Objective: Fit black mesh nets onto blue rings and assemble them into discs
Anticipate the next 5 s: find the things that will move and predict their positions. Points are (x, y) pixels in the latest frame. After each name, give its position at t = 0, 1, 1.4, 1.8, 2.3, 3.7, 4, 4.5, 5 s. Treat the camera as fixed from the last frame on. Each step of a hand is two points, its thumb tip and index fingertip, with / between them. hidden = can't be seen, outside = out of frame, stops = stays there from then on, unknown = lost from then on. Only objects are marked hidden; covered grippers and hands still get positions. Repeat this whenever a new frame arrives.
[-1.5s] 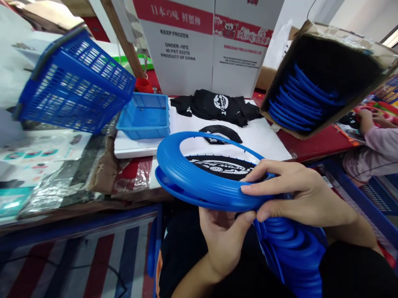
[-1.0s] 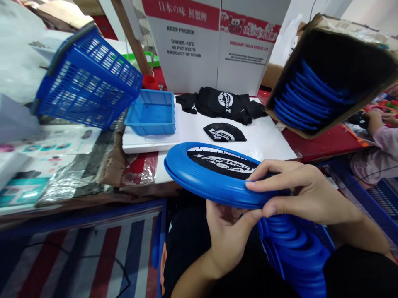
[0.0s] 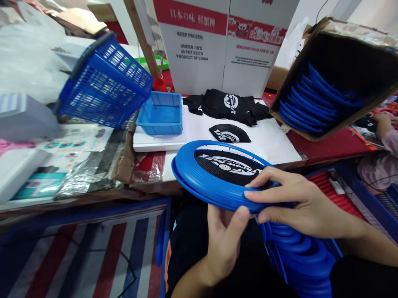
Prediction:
left hand: (247, 206)/(235, 180) (217, 197)/(208, 197) (211, 201)/(203, 197) (208, 202)/(201, 197) (207, 201)/(201, 199) (206, 193)/(185, 189) (205, 190)/(185, 187) (205, 189)/(182, 185) (205, 190)/(179, 186)
right hand: (258, 218)/(242, 200) (247, 196)/(255, 183) (256, 181)/(251, 177) (254, 183)/(259, 176) (256, 187)/(264, 177) (257, 185)/(265, 174) (257, 182)/(266, 168) (254, 184)/(265, 174) (253, 186)/(255, 178)

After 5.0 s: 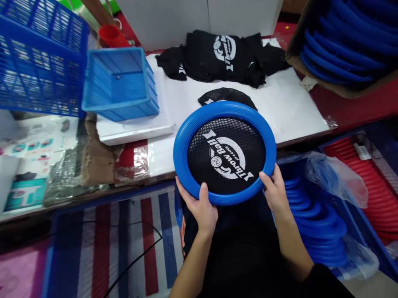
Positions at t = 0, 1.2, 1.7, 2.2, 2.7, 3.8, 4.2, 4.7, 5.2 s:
blue disc with black mesh: (225, 153) (232, 182) (224, 201) (217, 197) (229, 194) (236, 195) (235, 193) (242, 199) (236, 205)
left hand: (203, 181)/(174, 177) (202, 209)/(188, 195) (194, 218)/(213, 203) (213, 221)/(218, 196) (192, 219)/(198, 199) (212, 215)/(220, 197) (223, 206)/(236, 190) (209, 216)/(217, 197) (227, 218)/(239, 206)
right hand: (261, 171)/(264, 159) (276, 175)/(286, 156) (250, 209)/(238, 195) (235, 209)/(225, 196) (262, 191)/(250, 180) (264, 203)/(253, 189) (246, 215)/(239, 193) (268, 211)/(258, 189) (241, 223)/(237, 206)

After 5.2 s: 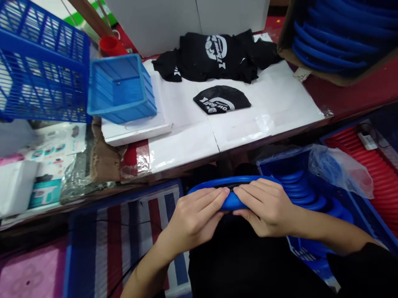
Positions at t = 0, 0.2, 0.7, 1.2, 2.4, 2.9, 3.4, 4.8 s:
blue disc with black mesh: (230, 193) (224, 187) (223, 191) (234, 193) (233, 180) (238, 180) (233, 179) (218, 171)
left hand: (222, 205)/(232, 193) (211, 206)/(221, 193) (188, 222)/(192, 179) (227, 215)/(229, 194) (227, 199)/(232, 177) (226, 201)/(232, 172) (223, 198)/(230, 180) (164, 188)/(165, 171)
right hand: (235, 209)/(232, 195) (236, 208)/(230, 185) (252, 197)/(243, 183) (246, 214)/(240, 190) (243, 197)/(234, 177) (256, 194)/(247, 172) (247, 197)/(238, 178) (266, 168)/(266, 145)

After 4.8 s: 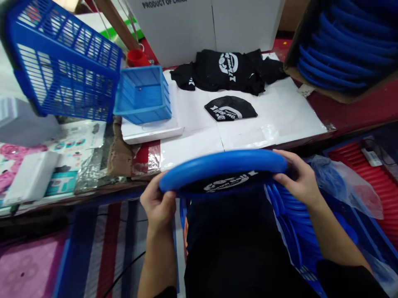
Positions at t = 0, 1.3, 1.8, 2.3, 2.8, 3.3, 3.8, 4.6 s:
blue disc with black mesh: (224, 174) (245, 188) (228, 175) (225, 165) (240, 151) (202, 172) (204, 164) (180, 189)
left hand: (175, 185)/(174, 170) (247, 215)/(247, 192) (162, 168)/(170, 157) (201, 181)/(154, 152) (198, 169)/(164, 148) (201, 188)/(183, 178) (210, 188)/(205, 164) (178, 227)/(183, 219)
right hand: (270, 174)/(271, 152) (271, 208)/(263, 184) (289, 164)/(289, 137) (288, 129)/(271, 129) (296, 128)/(276, 129) (287, 164)/(278, 141) (227, 185)/(212, 171) (210, 192)/(203, 185)

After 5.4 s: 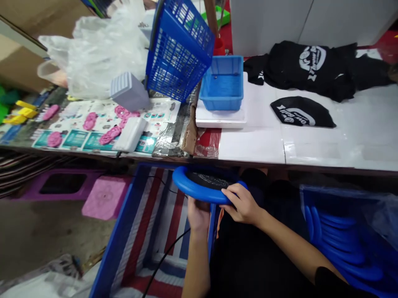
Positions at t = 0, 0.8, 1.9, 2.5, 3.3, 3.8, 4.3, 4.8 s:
blue plastic ring: hidden hidden hidden (270, 186) (292, 153) (295, 139) (312, 137) (312, 137)
black printed mesh net: (302, 113) (302, 113) (302, 113) (302, 113) (337, 96) (386, 79) (334, 98) (309, 147)
right hand: (220, 207)/(217, 192) (308, 193)/(302, 188) unknown

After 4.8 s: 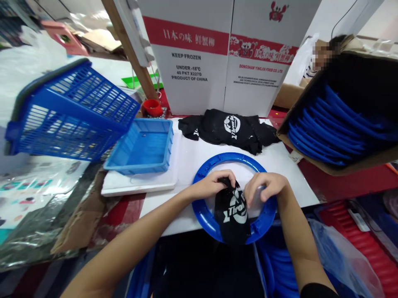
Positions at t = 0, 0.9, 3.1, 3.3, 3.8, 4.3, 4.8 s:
blue plastic ring: (234, 198) (234, 198) (226, 209) (222, 211) stops
black printed mesh net: (233, 210) (239, 196) (280, 200) (270, 214) (245, 196) (225, 204) (223, 201)
left hand: (230, 188)/(233, 188) (229, 177)/(227, 173) (211, 171)/(215, 150) (215, 169)/(221, 156) (231, 183)/(233, 169) (217, 191)/(224, 186) (214, 182)/(211, 184)
right hand: (262, 201)/(251, 203) (257, 187)/(261, 184) (308, 180)/(295, 182) (275, 179)/(272, 179) (239, 167)/(243, 171) (237, 172)/(235, 174) (227, 173)/(229, 175)

